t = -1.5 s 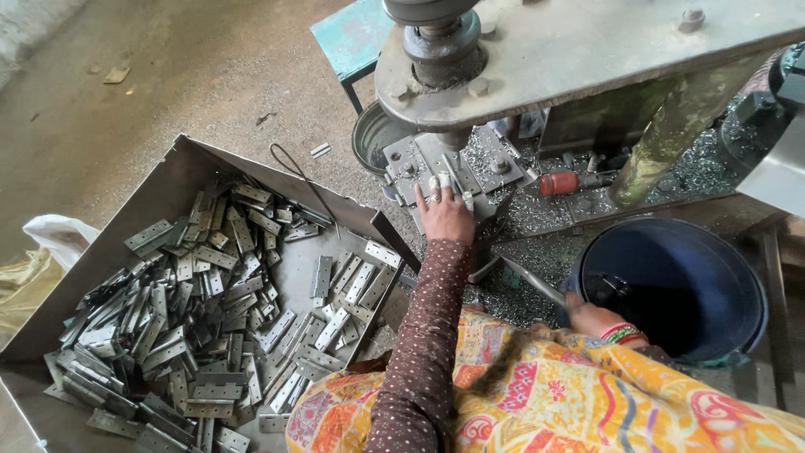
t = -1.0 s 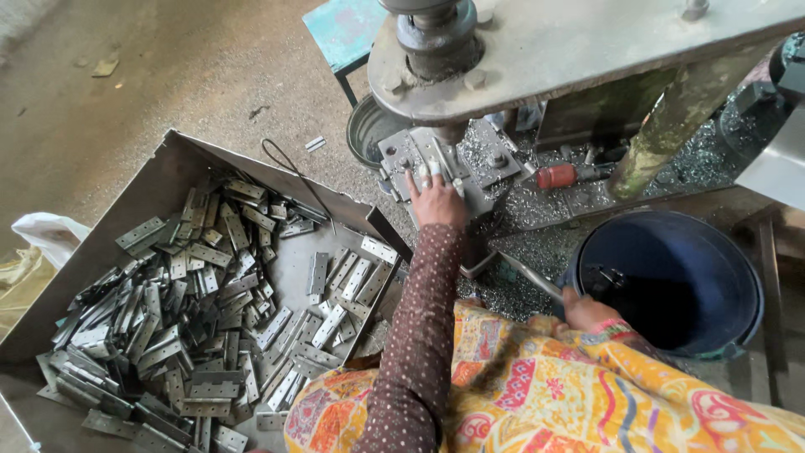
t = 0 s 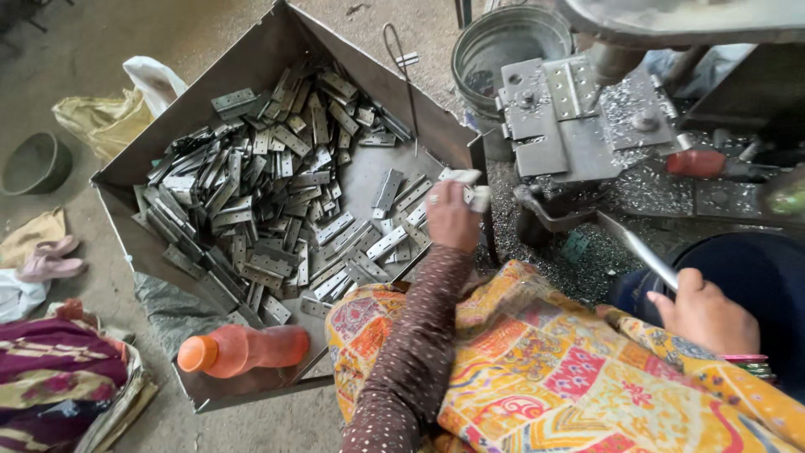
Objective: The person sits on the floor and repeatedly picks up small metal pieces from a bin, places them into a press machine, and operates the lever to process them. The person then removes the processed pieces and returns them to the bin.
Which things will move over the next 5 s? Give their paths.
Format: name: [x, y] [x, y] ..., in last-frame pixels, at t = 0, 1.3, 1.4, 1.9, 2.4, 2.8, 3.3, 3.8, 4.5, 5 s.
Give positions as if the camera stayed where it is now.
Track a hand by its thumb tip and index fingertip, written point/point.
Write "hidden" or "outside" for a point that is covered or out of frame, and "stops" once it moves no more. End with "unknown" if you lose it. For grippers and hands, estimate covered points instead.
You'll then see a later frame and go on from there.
metal press lever: [631, 242] [624, 255] [627, 256] [621, 257] [618, 258] [615, 270] [608, 272] [607, 276] [615, 266] [610, 279]
steel hinge: [574, 88] [574, 88] [574, 88] [574, 88] [566, 102] [564, 101] [563, 99] [562, 103] [562, 81] hidden
steel hinge: hidden [507, 163] [545, 165] [580, 156] [571, 151] [571, 150] [567, 145] [568, 149] [570, 127] [555, 124]
left hand: [472, 202]/[467, 184] [490, 186]/[483, 166] [528, 187]/[511, 159] [586, 192]/[562, 173] [591, 193]/[564, 185] [597, 189]/[565, 179] [594, 191]/[559, 200] [591, 189]/[568, 177] [572, 167]/[562, 164] [562, 178]/[556, 183]
right hand: [651, 297]/[693, 303] [642, 311]/[674, 300] [640, 310]/[672, 299] [640, 312]/[670, 300] [641, 316]/[672, 305] [642, 330]/[664, 307] [639, 326]/[648, 319] [640, 326]/[653, 318] [647, 326]/[660, 316] [642, 331]/[653, 325]

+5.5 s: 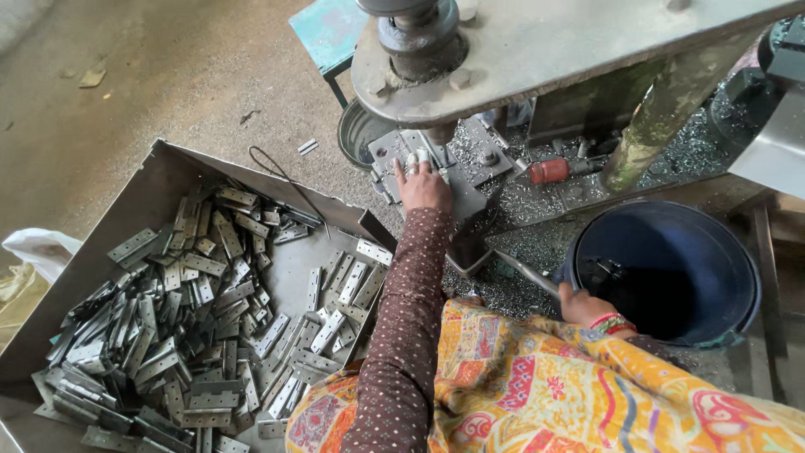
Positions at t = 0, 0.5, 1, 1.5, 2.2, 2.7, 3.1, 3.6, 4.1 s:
metal press lever: [523, 268] [517, 248] [517, 244] [515, 243] [522, 254] [520, 265] [524, 264] [527, 261] [527, 235]
steel hinge: [423, 150] [466, 199] [436, 173] [458, 185] [449, 175] [439, 170] [431, 155] [423, 147] [422, 138]
left hand: [434, 170]/[433, 167] [458, 233]/[457, 208] [449, 189]/[447, 175] [459, 220]/[447, 200] [459, 202]/[452, 200] [450, 194]/[446, 196] [447, 187]/[443, 188] [453, 182]/[448, 187] [370, 254]/[358, 252]
right hand: [555, 301]/[564, 288] [544, 278]/[565, 266] [546, 276]/[564, 265] [545, 277]/[566, 268] [562, 305]/[578, 279] [564, 304]/[572, 288] [565, 300]/[572, 291] [570, 303]/[580, 288] [559, 279]/[591, 270]

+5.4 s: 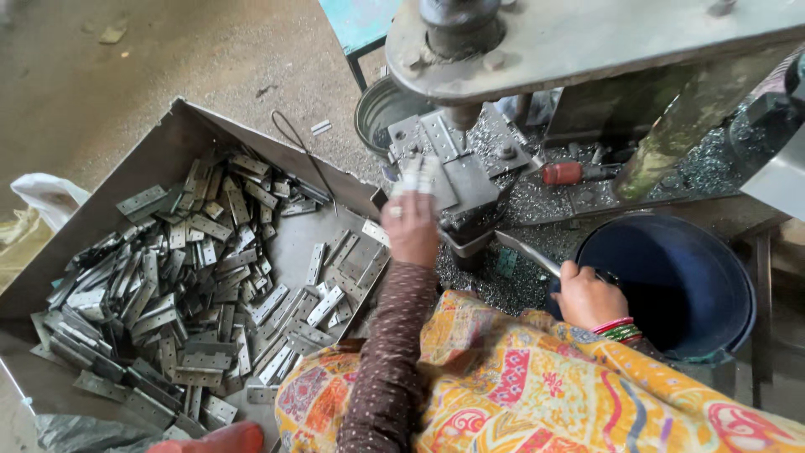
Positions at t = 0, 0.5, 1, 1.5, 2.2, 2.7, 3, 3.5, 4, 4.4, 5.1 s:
metal press lever: [526, 249] [524, 255] [530, 267] [530, 271] [527, 267] [526, 259] [524, 253] [523, 253] [526, 253] [527, 255] [528, 269]
steel hinge: [425, 180] [464, 189] [460, 174] [454, 165] [444, 154] [438, 130] [454, 175] [456, 178] [445, 196] [463, 174] [453, 165]
left hand: [428, 210]/[422, 198] [481, 219]/[468, 203] [473, 203]/[463, 204] [468, 193]/[463, 200] [463, 193]/[460, 198] [454, 183]/[451, 187] [475, 214]/[469, 204] [456, 201]/[451, 198] [454, 229]/[437, 211] [481, 197]/[460, 184] [467, 190]/[459, 190]
right hand: [552, 295]/[573, 277] [553, 298]/[573, 281] [566, 317]/[573, 291] [566, 312]/[575, 297] [566, 316]/[574, 298] [564, 308]/[572, 295] [551, 292]/[573, 282] [549, 291]/[570, 279] [552, 289]/[572, 280] [558, 301]/[577, 288] [561, 316]/[573, 295]

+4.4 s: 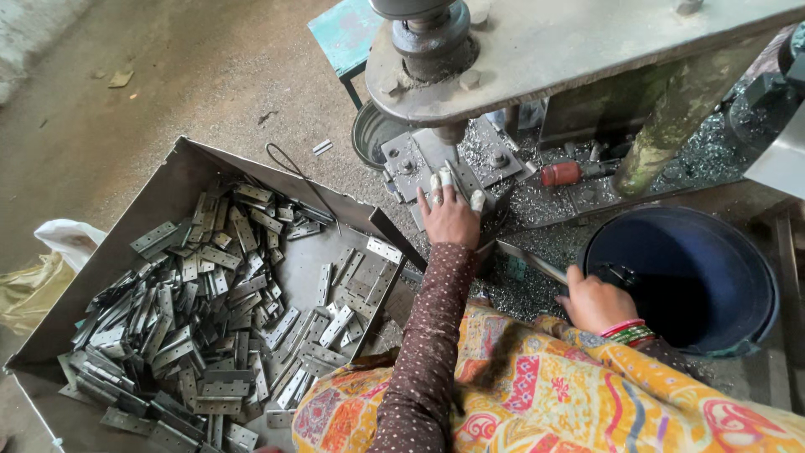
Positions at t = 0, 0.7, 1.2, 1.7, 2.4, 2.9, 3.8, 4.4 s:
steel hinge: [458, 180] [448, 172] [440, 159] [437, 154] [438, 144] stops
steel hinge: hidden hidden hidden hidden hidden hidden [444, 199] [460, 181]
left hand: [478, 202]/[456, 190] [463, 196]/[455, 196] [456, 195]/[453, 191] [458, 196]/[455, 193] [372, 287]/[370, 271] [369, 276]/[354, 263] [421, 217]/[416, 200] [482, 211]/[468, 202]
right hand: [563, 301]/[581, 287] [567, 317]/[578, 294] [573, 307]/[580, 294] [576, 300]/[586, 296] [555, 287]/[584, 275] [563, 288]/[588, 271] [560, 297]/[579, 282] [568, 302]/[585, 285]

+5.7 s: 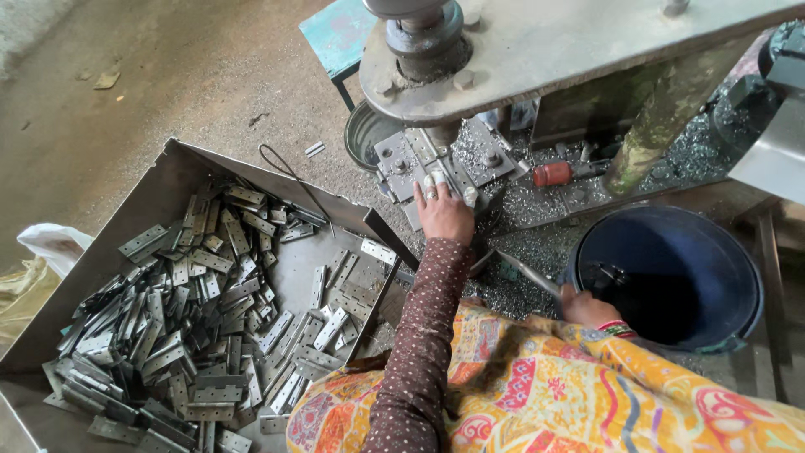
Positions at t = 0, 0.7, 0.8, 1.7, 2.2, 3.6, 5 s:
metal press lever: [523, 269] [522, 245] [524, 249] [525, 259] [524, 265] [518, 245] [521, 255]
steel hinge: [447, 176] [446, 163] [446, 158] [439, 154] [429, 145] [462, 182] [437, 159]
left hand: [461, 198]/[454, 197] [463, 194]/[459, 197] [459, 189]/[455, 191] [454, 194]/[451, 196] [443, 178]/[443, 181] [464, 217]/[455, 197] [453, 195]/[448, 196]
right hand: [565, 303]/[572, 294] [555, 290]/[575, 273] [563, 292]/[576, 280] [566, 298]/[579, 284] [562, 306]/[575, 293] [546, 281]/[567, 270] [559, 301]/[577, 284]

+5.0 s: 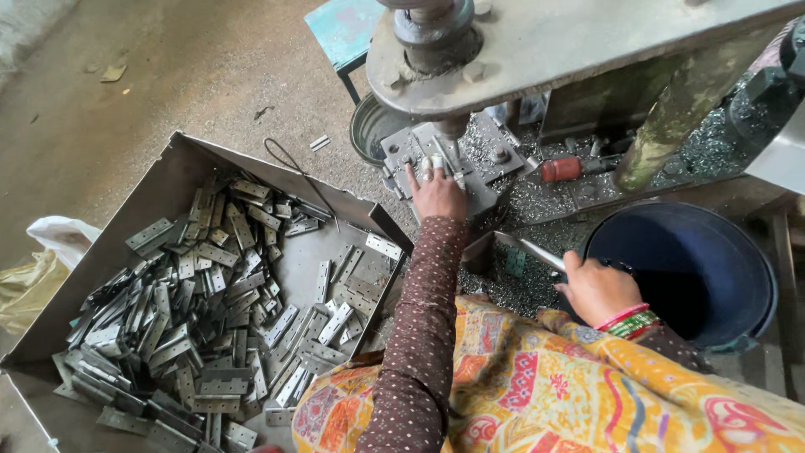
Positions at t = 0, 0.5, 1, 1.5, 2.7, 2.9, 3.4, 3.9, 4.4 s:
steel hinge: [439, 151] [437, 137] [428, 132] [428, 132] [428, 132] [428, 132] [426, 119] [424, 130] [418, 119]
steel hinge: hidden hidden hidden hidden [442, 182] [461, 182] [452, 157] [448, 161] [437, 144]
left hand: [456, 187]/[451, 188] [457, 186]/[452, 187] [417, 239]/[408, 222] [337, 294]/[338, 280] [453, 219]/[436, 202] [475, 218]/[462, 203] [466, 200]/[460, 201] [462, 187]/[456, 185] [453, 180]/[450, 184]
right hand: [567, 293]/[585, 276] [569, 290]/[582, 277] [561, 287]/[588, 276] [562, 272]/[592, 269] [551, 285]/[574, 273] [550, 280]/[574, 268] [574, 301]/[583, 289] stops

